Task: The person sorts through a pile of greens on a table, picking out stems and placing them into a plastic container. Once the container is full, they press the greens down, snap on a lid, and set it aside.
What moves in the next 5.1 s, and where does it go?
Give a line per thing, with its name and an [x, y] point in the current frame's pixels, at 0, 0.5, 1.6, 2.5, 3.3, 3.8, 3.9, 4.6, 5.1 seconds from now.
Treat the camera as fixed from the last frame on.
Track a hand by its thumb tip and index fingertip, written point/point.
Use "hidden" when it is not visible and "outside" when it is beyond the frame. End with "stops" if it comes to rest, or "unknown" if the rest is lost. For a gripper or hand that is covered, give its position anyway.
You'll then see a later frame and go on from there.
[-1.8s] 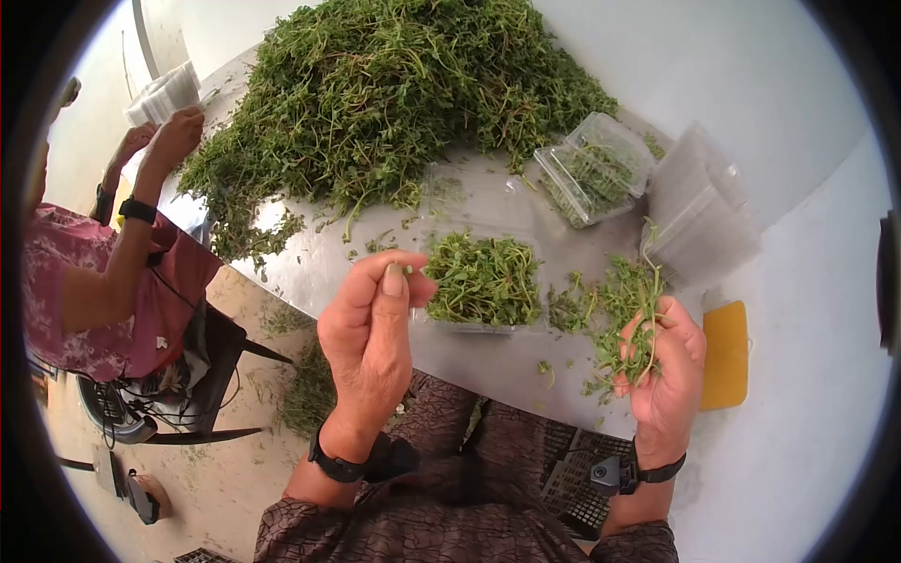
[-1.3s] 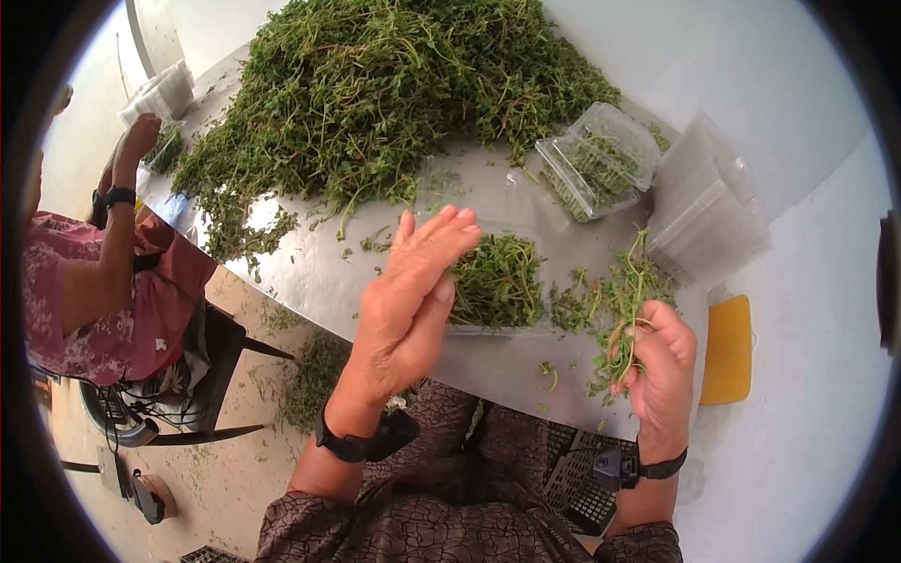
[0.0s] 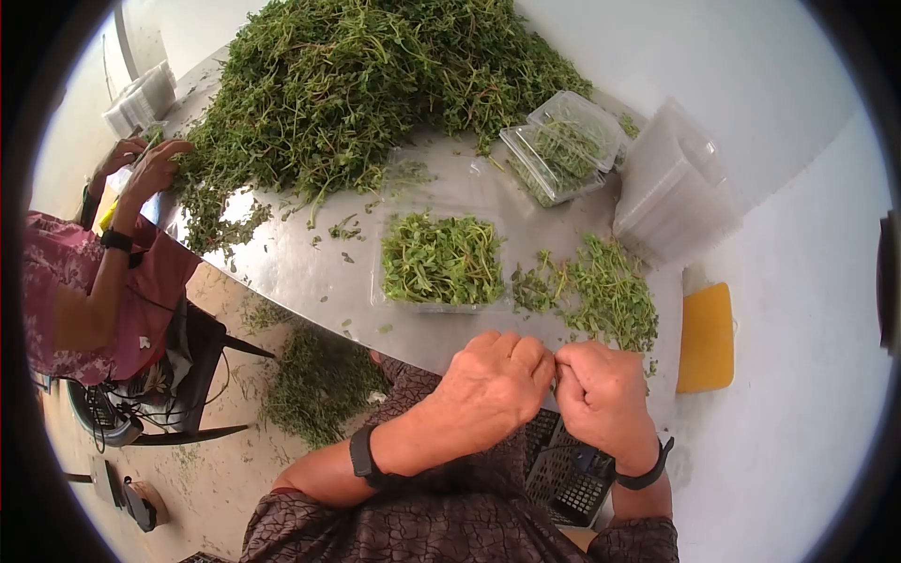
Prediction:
small bunch of leafy stems: [555, 374] [561, 364] [609, 339] hidden hidden hidden hidden hidden hidden
left hand: [524, 384]/[543, 351] [534, 375]/[555, 358] [536, 364]/[562, 316] [401, 341]/[398, 305] [410, 328]/[401, 293] [414, 324]/[406, 276] [428, 323]/[418, 270] [434, 307]/[422, 274] [419, 313]/[413, 269]
right hand: [569, 368]/[564, 365] [573, 346]/[567, 339] [648, 307]/[640, 297] [465, 208]/[450, 187] [510, 297]/[503, 264] [517, 313]/[510, 272] [507, 315]/[499, 271] [493, 317]/[494, 286] [493, 285]/[496, 238]

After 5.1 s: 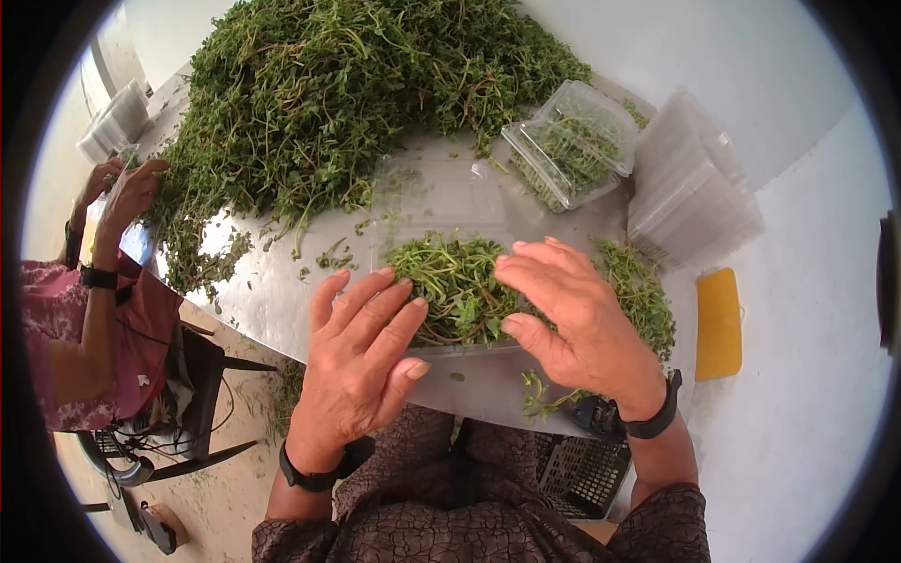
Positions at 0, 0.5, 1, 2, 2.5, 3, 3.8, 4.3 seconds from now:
clear plastic clamshell container: [450, 284] [444, 285] [444, 285] [441, 298] [454, 294] [449, 298] [462, 301] [456, 291]
left hand: [428, 360]/[416, 307] [366, 374]/[361, 322] [384, 390]/[379, 342] [390, 394]/[388, 336] [448, 356]/[428, 303] [373, 344]/[386, 281] [419, 390]/[419, 318] [445, 399]/[429, 348]
right hand: [509, 321]/[510, 266] [541, 359]/[533, 315] [521, 368]/[511, 329] [483, 347]/[471, 274] [489, 358]/[488, 296] [516, 355]/[518, 286] [563, 358]/[567, 292] [516, 372]/[516, 315]

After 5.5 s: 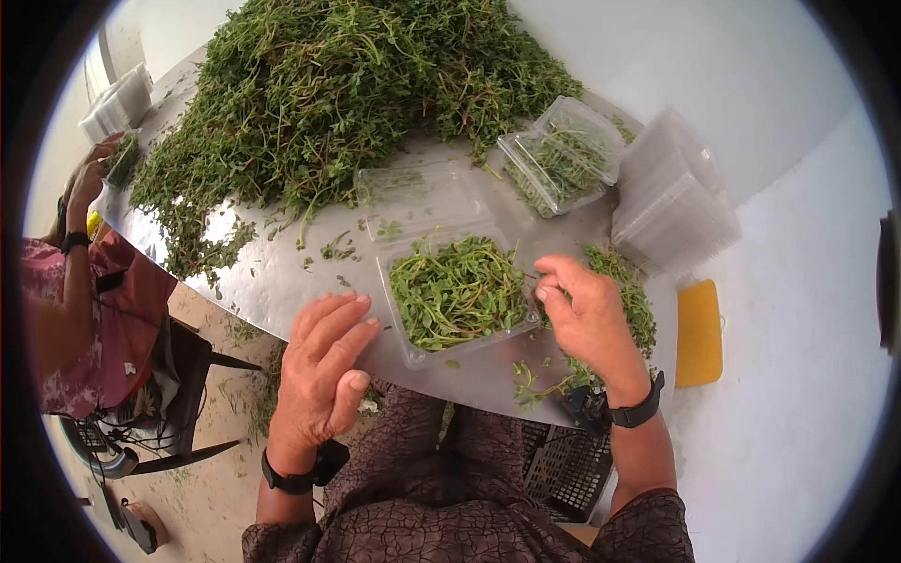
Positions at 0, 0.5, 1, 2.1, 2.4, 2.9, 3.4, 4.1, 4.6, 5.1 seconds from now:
clear plastic clamshell container: [455, 284] [455, 284] [455, 284] [455, 284] [455, 284] [448, 282] [451, 285] [451, 285] [453, 288] [452, 325]
left hand: [367, 371]/[372, 325] [372, 374]/[375, 328] [390, 372]/[383, 330] [390, 364]/[383, 333] [386, 366]/[382, 327] [422, 373]/[420, 327] [385, 368]/[382, 317] [317, 262]/[341, 241] [372, 251]/[340, 211] [370, 350]/[346, 271]
right hand: [546, 291]/[542, 265] [540, 286]/[541, 274] [529, 289]/[525, 285] [505, 296]/[500, 280] [531, 286]/[531, 256] [493, 293]/[493, 263] [495, 291]/[502, 246] [535, 318]/[546, 264] [519, 383]/[535, 337] [518, 359]/[530, 316]

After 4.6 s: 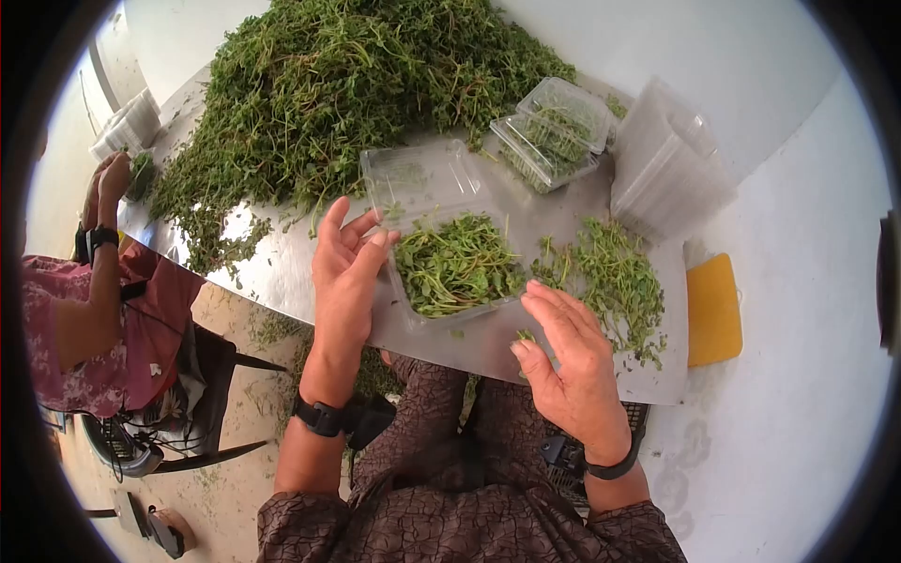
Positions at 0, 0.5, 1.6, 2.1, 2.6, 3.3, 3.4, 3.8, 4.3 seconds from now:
clear plastic clamshell container: [453, 260] [454, 295] [480, 296] [478, 295] [474, 295] [473, 294] [472, 292] [484, 290] [484, 288]
left hand: [375, 230]/[346, 200] [375, 319]/[352, 250] [396, 360]/[391, 303] [397, 359]/[394, 308] [395, 358]/[382, 303] [409, 368]/[406, 309] [416, 368]/[411, 308] [439, 362]/[426, 309] [455, 367]/[452, 321]
right hand: [519, 345]/[530, 298] [519, 324]/[525, 279] [515, 308]/[523, 276] [503, 288]/[505, 247] [500, 287]/[501, 243] [508, 286]/[501, 251] [520, 285]/[515, 246] [566, 331]/[568, 308] [553, 330]/[549, 313]

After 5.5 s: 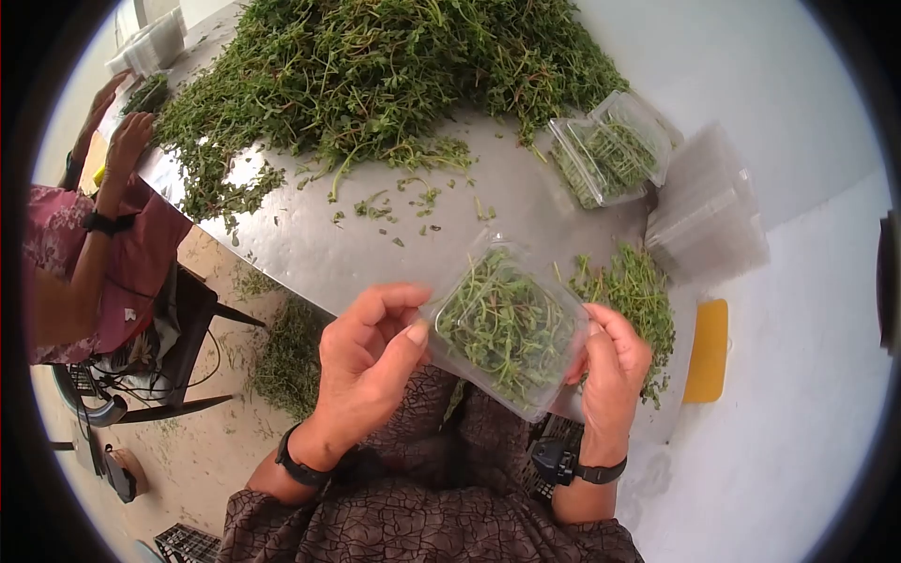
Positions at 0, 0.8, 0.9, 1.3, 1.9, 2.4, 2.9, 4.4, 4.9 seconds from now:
clear plastic clamshell container: [503, 324] [491, 297] [488, 285] [500, 275] [480, 274] [480, 272] [479, 274] [477, 266] [474, 265]
thin green sprig: hidden hidden hidden hidden [645, 289] [680, 275] [686, 268] hidden hidden
small leafy sprig: hidden hidden hidden [559, 296] [559, 296] [559, 296] [559, 296] [556, 290] [601, 280]
left hand: [418, 328]/[422, 298] [413, 319]/[381, 248] [469, 382]/[364, 234] [473, 357]/[422, 253] [407, 305]/[382, 233] [399, 302]/[380, 230] [405, 313]/[368, 234] [388, 291]/[397, 278] [386, 292]/[396, 280]
right hand: [590, 326]/[577, 307] [574, 330]/[569, 306] [557, 341]/[556, 312] [602, 353]/[614, 323] [640, 302]/[649, 307] [703, 286]/[696, 284] [702, 289]/[694, 282] [571, 301]/[582, 301] [616, 284]/[611, 281]

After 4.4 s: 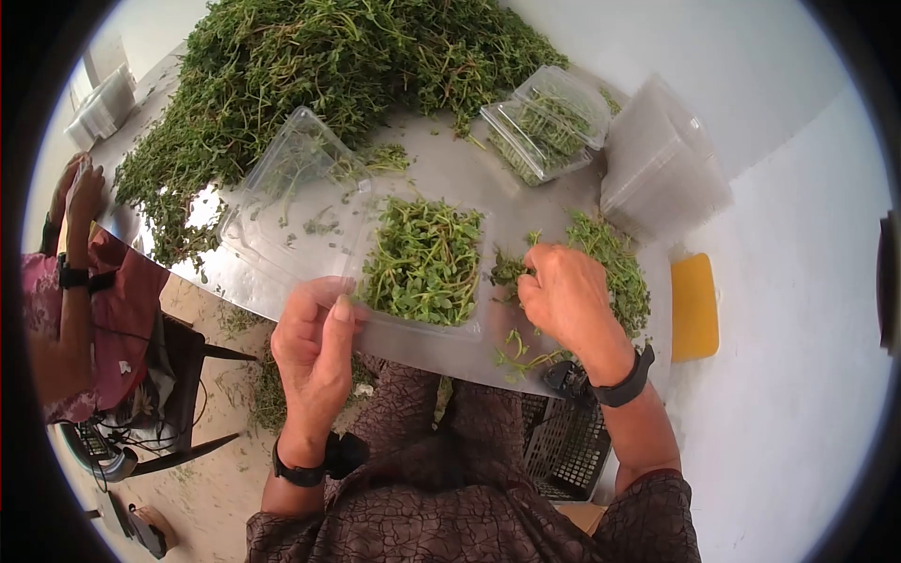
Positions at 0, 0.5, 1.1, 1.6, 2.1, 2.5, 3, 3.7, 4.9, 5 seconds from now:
small leafy sprig: [512, 272] [551, 252] [479, 259] hidden hidden hidden hidden hidden hidden hidden
right hand: [528, 279]/[540, 277] [566, 253]/[560, 252] [492, 237]/[487, 232] [520, 258]/[522, 227] [498, 274]/[494, 252] [487, 281]/[482, 273] [518, 248]/[516, 221] [494, 249]/[476, 222] [491, 242]/[463, 201] [495, 239]/[468, 194]

